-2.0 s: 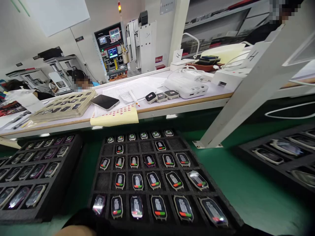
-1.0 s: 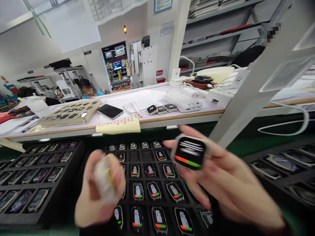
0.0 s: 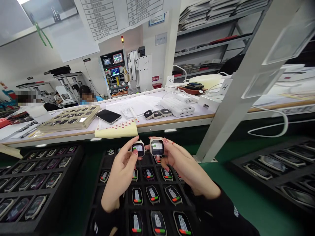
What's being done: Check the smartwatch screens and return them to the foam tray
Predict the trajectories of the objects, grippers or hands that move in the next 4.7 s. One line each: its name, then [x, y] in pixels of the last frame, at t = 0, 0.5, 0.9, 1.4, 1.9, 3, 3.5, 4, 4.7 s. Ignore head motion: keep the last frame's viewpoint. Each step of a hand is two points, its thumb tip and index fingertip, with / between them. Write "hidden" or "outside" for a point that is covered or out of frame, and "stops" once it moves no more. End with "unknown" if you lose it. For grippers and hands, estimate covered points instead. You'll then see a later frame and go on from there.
smartwatch with black screen: [138, 149] [135, 147] [135, 147] [134, 146] [131, 146] [133, 147] stops
left hand: [137, 149]/[137, 137] [140, 152]/[135, 136] [140, 152]/[135, 136] [139, 152]/[134, 136] [138, 150]/[130, 135] [138, 151]/[133, 135] [137, 151]/[134, 135] [138, 151]/[134, 137] [141, 153]/[135, 138]
right hand: [160, 138]/[149, 138] [159, 139]/[150, 139] [160, 139]/[150, 139] [154, 144]/[150, 139] [162, 137]/[151, 138] [158, 146]/[151, 138] [160, 152]/[152, 136] [161, 146]/[155, 136] [160, 147]/[154, 137]

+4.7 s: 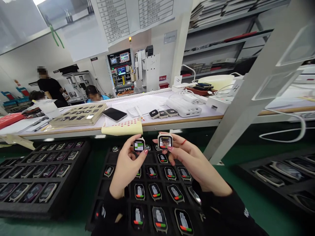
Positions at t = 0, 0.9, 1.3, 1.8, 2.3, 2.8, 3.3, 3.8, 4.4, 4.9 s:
smartwatch with black screen: [139, 145] [139, 160] hidden hidden hidden hidden hidden hidden hidden hidden
smartwatch with black screen: [165, 142] [160, 148] [156, 149] [152, 151] [148, 150] [149, 150] [149, 151] [131, 142] [129, 142] [151, 150]
clear protective screen film: hidden hidden hidden hidden hidden [150, 149] [167, 141] [159, 137] [160, 137] [155, 150]
left hand: [145, 149]/[140, 135] [152, 167]/[145, 144] [160, 161]/[151, 137] [156, 159]/[150, 141] [153, 159]/[148, 141] [154, 159]/[148, 141] [150, 159]/[150, 143] [136, 148]/[130, 133] [133, 146]/[128, 134] [156, 159]/[150, 139]
right hand: [164, 144]/[159, 134] [159, 156]/[154, 133] [156, 156]/[151, 135] [155, 157]/[147, 140] [156, 154]/[155, 153] [156, 156]/[155, 156] [173, 140]/[168, 139] [166, 142]/[163, 135] [166, 141]/[165, 135] [158, 149]/[159, 150]

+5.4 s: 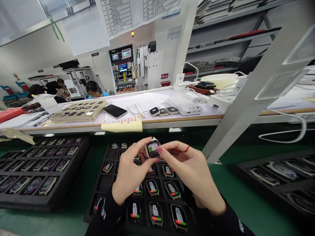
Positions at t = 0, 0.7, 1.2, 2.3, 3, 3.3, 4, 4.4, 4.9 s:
left hand: [157, 158]/[152, 139] [156, 158]/[153, 139] [156, 158]/[153, 140] [156, 158]/[153, 139] [159, 162]/[156, 140] [153, 160]/[153, 140] [153, 161]/[155, 140] [150, 160]/[155, 141] [155, 163]/[157, 141]
right hand: [157, 147]/[158, 152] [158, 147]/[158, 152] [158, 148]/[158, 151] [159, 148]/[158, 151] [163, 142]/[151, 144] [155, 159]/[147, 142] [154, 155]/[146, 146] [150, 158]/[146, 146] [155, 152]/[149, 146]

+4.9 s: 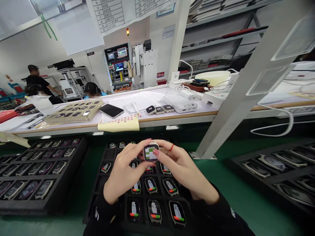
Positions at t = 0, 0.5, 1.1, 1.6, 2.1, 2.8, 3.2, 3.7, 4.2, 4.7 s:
smartwatch with black screen: [151, 153] [150, 149] [154, 146] [144, 153] [144, 153] [144, 153] [144, 153] [144, 153] hidden hidden
smartwatch with black screen: [112, 145] [112, 145] [112, 145] [112, 145] [113, 144] [120, 145] [129, 147] [128, 143] [133, 146] [132, 145]
smartwatch with black screen: hidden hidden hidden [166, 142] [166, 142] [159, 143] [152, 144] stops
left hand: [152, 161]/[153, 139] [149, 158]/[151, 137] [124, 150]/[119, 134] [114, 143]/[113, 142] [117, 143]/[116, 141] [124, 148]/[122, 142] [135, 154]/[132, 139] [123, 142]/[128, 135] [134, 145]/[137, 138] [136, 146]/[136, 139]
right hand: [151, 150]/[145, 145] [154, 142]/[144, 141] [150, 154]/[149, 140] [140, 155]/[141, 151] [162, 138]/[163, 137] unknown

